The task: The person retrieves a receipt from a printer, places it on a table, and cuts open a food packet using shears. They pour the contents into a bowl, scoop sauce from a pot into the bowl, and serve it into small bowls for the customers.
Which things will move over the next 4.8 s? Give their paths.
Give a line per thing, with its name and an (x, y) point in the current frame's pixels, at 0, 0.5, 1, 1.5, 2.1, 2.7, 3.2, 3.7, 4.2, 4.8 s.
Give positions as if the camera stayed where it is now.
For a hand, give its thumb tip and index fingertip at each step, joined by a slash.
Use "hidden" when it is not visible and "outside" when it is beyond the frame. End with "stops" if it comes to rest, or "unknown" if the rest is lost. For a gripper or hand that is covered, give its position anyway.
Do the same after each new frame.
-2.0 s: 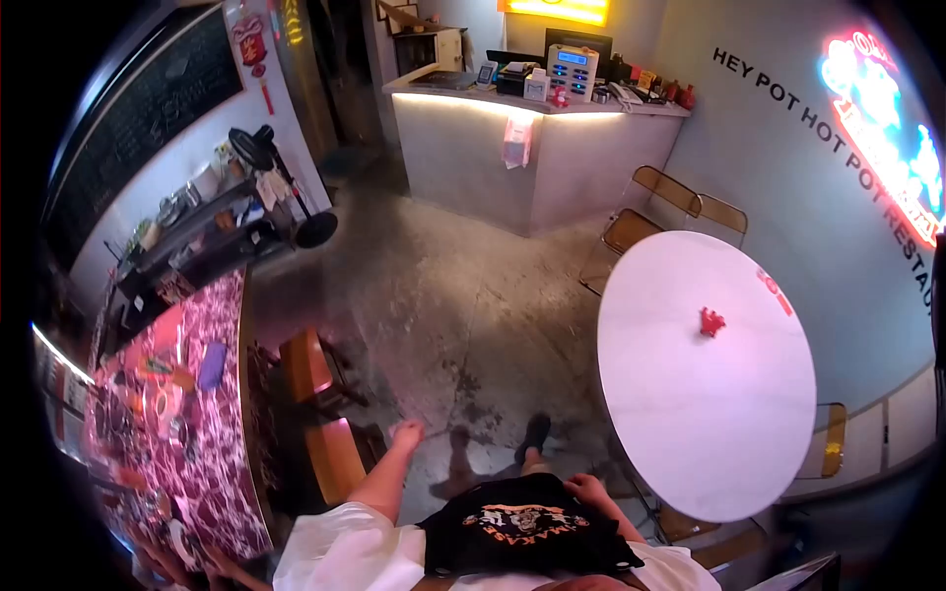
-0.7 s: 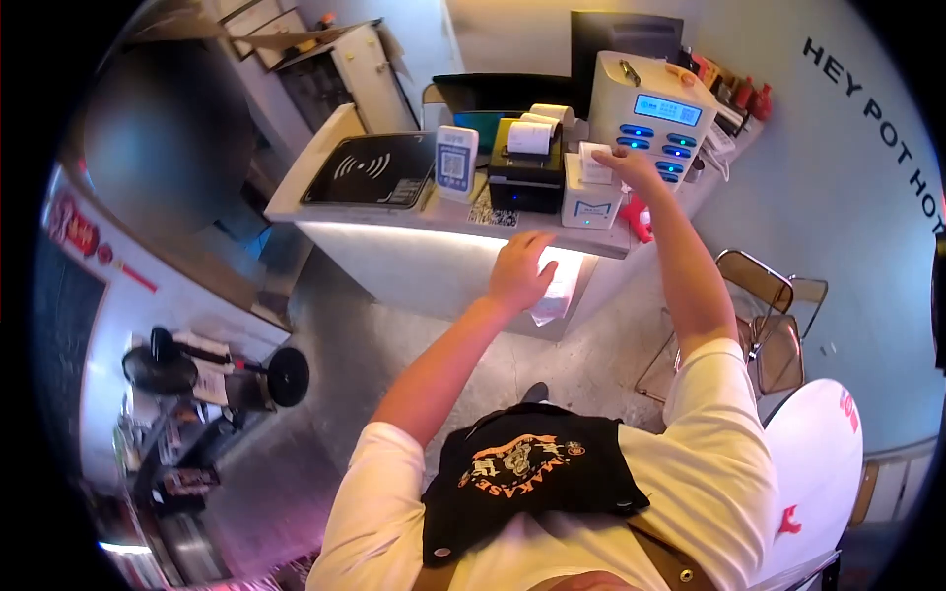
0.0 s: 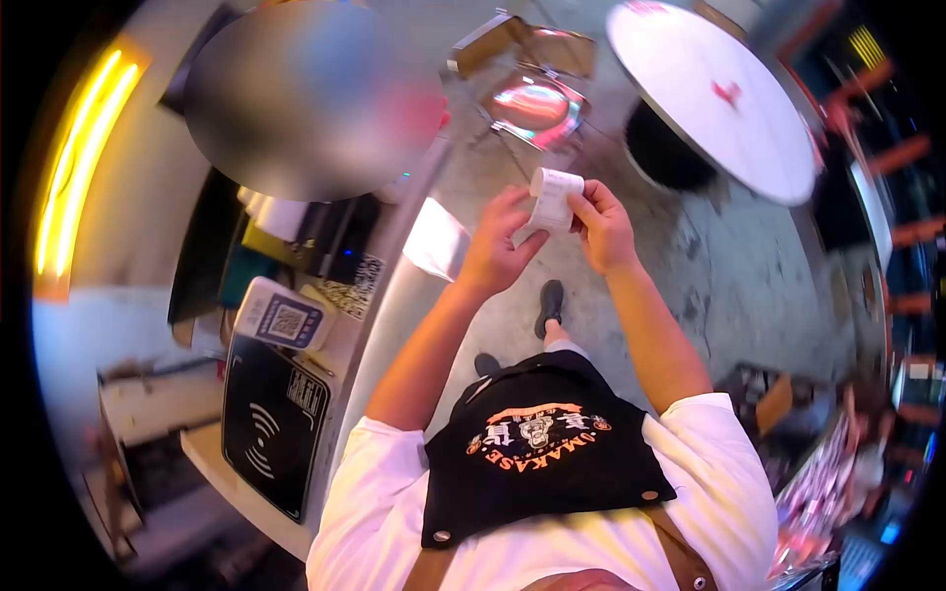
white paper receipt: (554, 199) (710, 529) outside outside (738, 567) (730, 573) stops
white utility knife: hidden hidden hidden outside (765, 570) (762, 559) stops
left hand: (543, 242)/(535, 203) (664, 502)/(660, 502) outside outside (721, 564)/(716, 564) (718, 577)/(712, 578) outside (632, 589)/(628, 590) outside outside
right hand: (577, 196)/(572, 193) (719, 489)/(723, 480) outside outside (752, 570)/(755, 569) (754, 561)/(757, 555) outside outside outside outside

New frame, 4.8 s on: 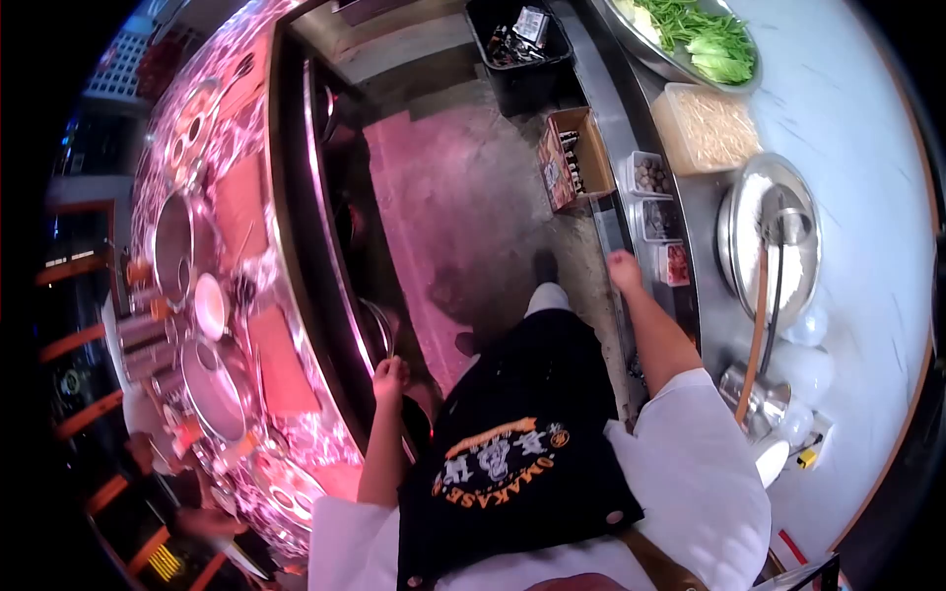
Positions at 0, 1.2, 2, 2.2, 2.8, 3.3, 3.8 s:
black food packet: hidden (573, 130) (288, 497) (276, 487) (305, 514) (329, 543) (339, 552)
black-handled kitchen shears: hidden (245, 305) (245, 305) (245, 305) (249, 319) (267, 403) (300, 491)
left hand: (396, 358)/(401, 363) (450, 369)/(458, 374) (286, 506)/(279, 508) (281, 498)/(281, 499) (316, 531)/(317, 527) (339, 551)/(338, 549) (341, 555)/(340, 554)
right hand: (611, 256)/(613, 259) (577, 125)/(591, 113) (283, 477)/(278, 474) (260, 470)/(261, 465) (242, 312)/(230, 308) (251, 299)/(257, 296) (306, 502)/(286, 500)

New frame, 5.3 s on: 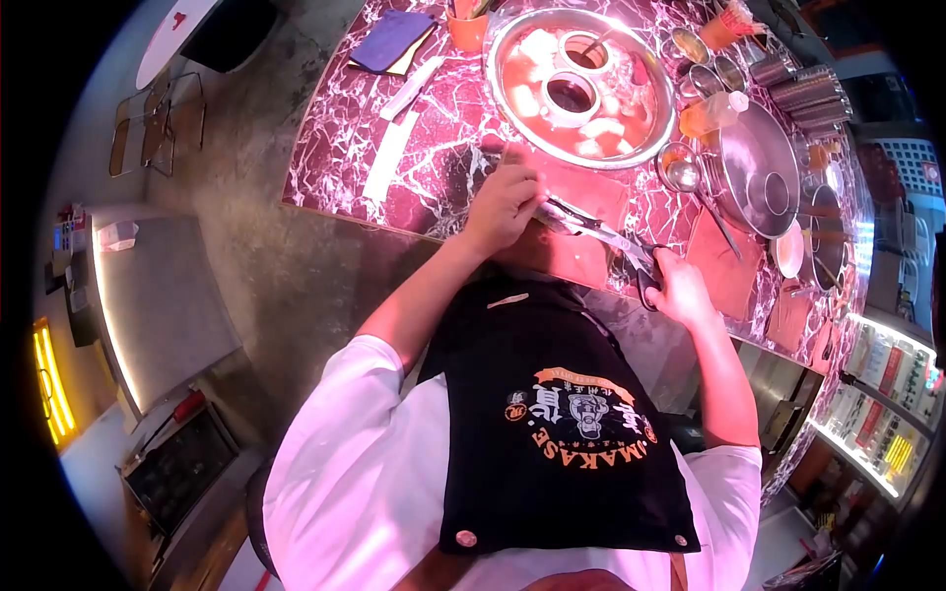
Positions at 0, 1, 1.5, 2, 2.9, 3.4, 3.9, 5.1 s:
black food packet: (569, 219) (557, 216) (571, 220) (577, 214) (574, 206) (560, 207) (565, 210) (645, 231)
black-handled kitchen shears: (627, 250) (589, 239) (580, 243) (589, 239) (615, 194) stops
black strip of packet wrapper: hidden hidden hidden (548, 174) (541, 144) (447, 149) (529, 201) (684, 217)
white block of noodles: hidden hidden hidden hidden hidden hidden (564, 206) (754, 174)
left hand: (539, 198)/(540, 191) (533, 204)/(538, 197) (528, 206)/(532, 199) (511, 184)/(515, 180) (510, 164)/(516, 165) (453, 162)/(458, 162) (534, 222)/(542, 195) (701, 248)/(697, 233)
right hand: (651, 292)/(660, 258) (607, 272)/(619, 246) (598, 274)/(604, 246) (601, 270)/(609, 235) (564, 206)/(555, 194) (561, 222)/(574, 217) (574, 224)/(587, 219) (761, 184)/(762, 178)

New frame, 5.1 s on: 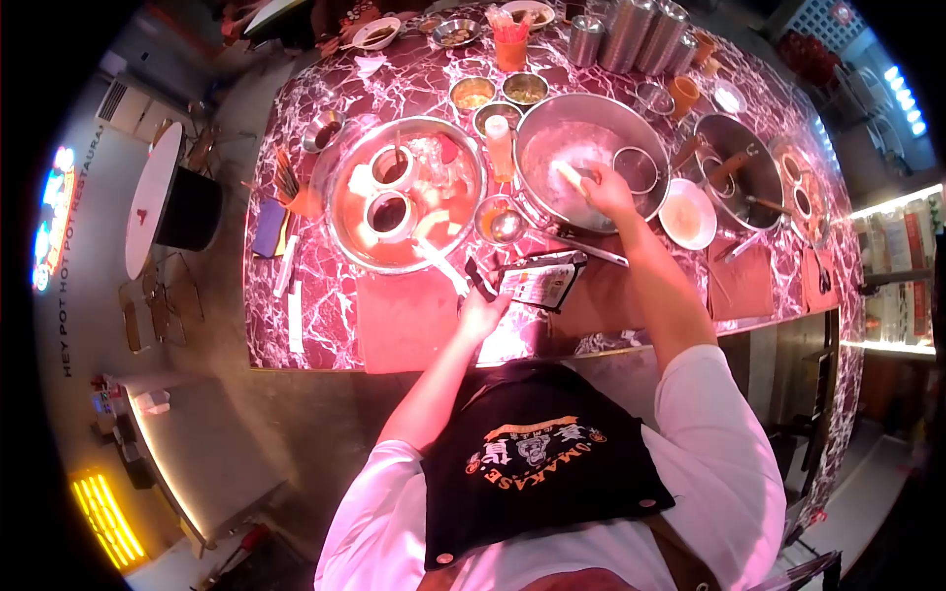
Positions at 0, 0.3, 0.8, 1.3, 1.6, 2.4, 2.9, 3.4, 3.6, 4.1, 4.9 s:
black food packet: (538, 282) (564, 329) (756, 460) (739, 474) stops
black strip of packet wrapper: (479, 279) (529, 309) (651, 431) (748, 496) (772, 482) hidden hidden hidden hidden hidden hidden
left hand: (511, 297)/(507, 284) (554, 335)/(562, 318) (652, 448)/(638, 438) (734, 501)/(728, 500) (752, 493)/(759, 481) (845, 388)/(850, 366) (932, 339)/(933, 326) (775, 392)/(776, 386) (659, 413)/(655, 409) (579, 481)/(577, 478) (582, 409)/(580, 407)
right hand: (581, 181)/(588, 171) (606, 363)/(611, 345) (764, 505)/(768, 506) (585, 556)/(583, 554) outside (693, 523)/(697, 517) (713, 472)/(720, 460) (797, 412)/(807, 396) (852, 366)/(862, 354) (862, 348)/(863, 335) (672, 448)/(673, 449)

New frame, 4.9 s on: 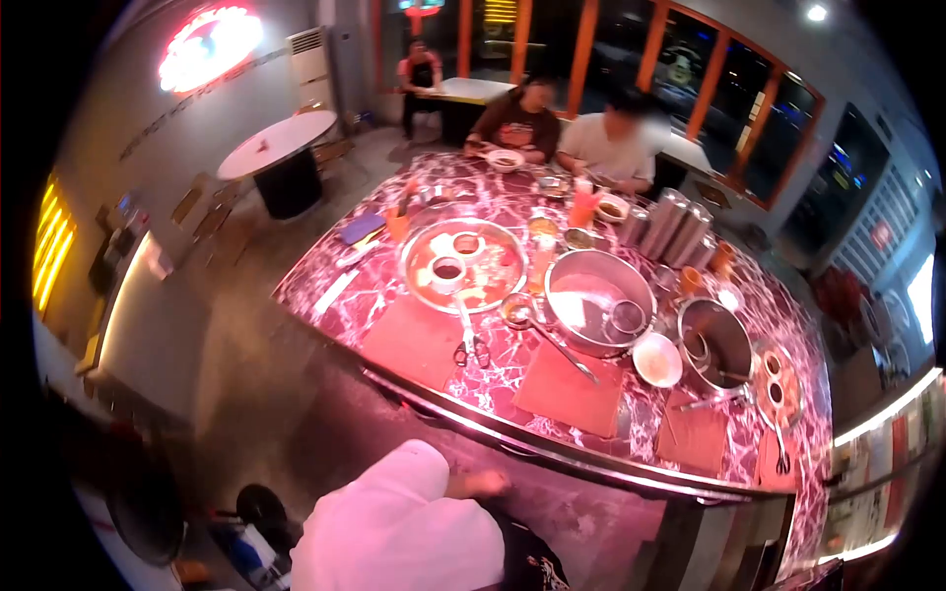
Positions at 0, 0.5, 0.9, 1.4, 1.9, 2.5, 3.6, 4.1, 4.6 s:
left hand: (509, 491)/(508, 493) (420, 492)/(419, 491) (386, 450)/(385, 454) (325, 425)/(326, 424) (333, 449)/(335, 451) (325, 425)/(326, 431) (331, 415)/(330, 421) (367, 418)/(362, 419) (436, 498)/(431, 496)
right hand: (580, 577)/(579, 579) outside (475, 584)/(484, 579) (789, 217)/(826, 190) (764, 206)/(800, 177) (810, 251)/(838, 220) (547, 464)/(556, 461) (435, 576)/(441, 579) outside

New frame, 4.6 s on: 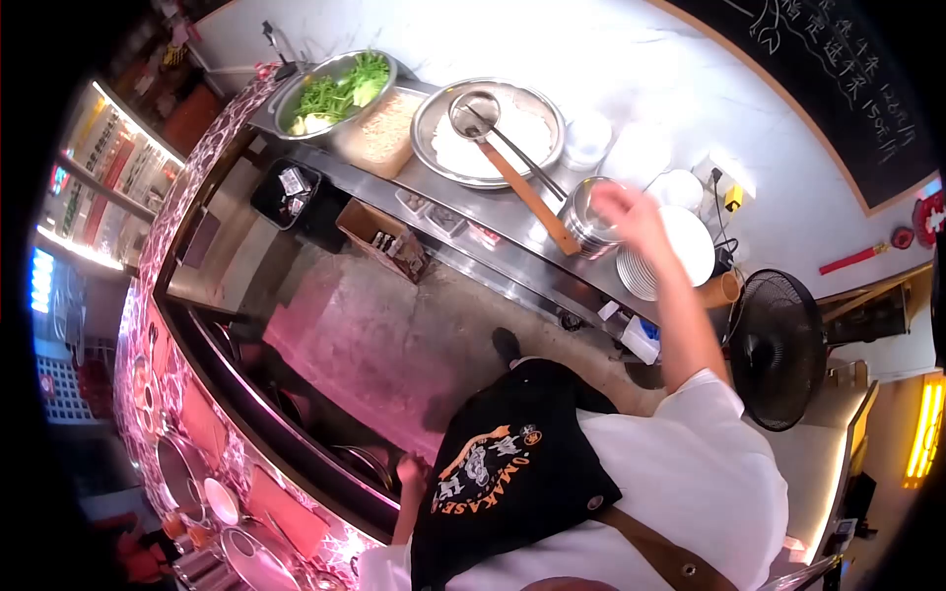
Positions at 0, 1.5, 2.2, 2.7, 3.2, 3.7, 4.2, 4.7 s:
stack of clear plastic containers: (587, 140) (602, 125) (588, 147) (605, 123) (591, 112) (591, 120) (591, 129) (591, 136)
clear plastic takeaway bowl: hidden hidden hidden hidden hidden hidden (570, 162) (375, 289)
left hand: (413, 451)/(417, 454) (433, 389)/(432, 392) (569, 177)/(572, 176) (546, 151)/(538, 151) (477, 178)/(478, 184) (470, 175)/(472, 188) (519, 155)/(514, 147) (382, 306)/(383, 301)
right hand: (596, 205)/(592, 199) (603, 113)/(600, 83) (596, 164)/(599, 127) (614, 145)/(623, 104) (602, 116)/(597, 84) (597, 135)/(592, 99) (586, 138)/(566, 133) (675, 194)/(690, 165)

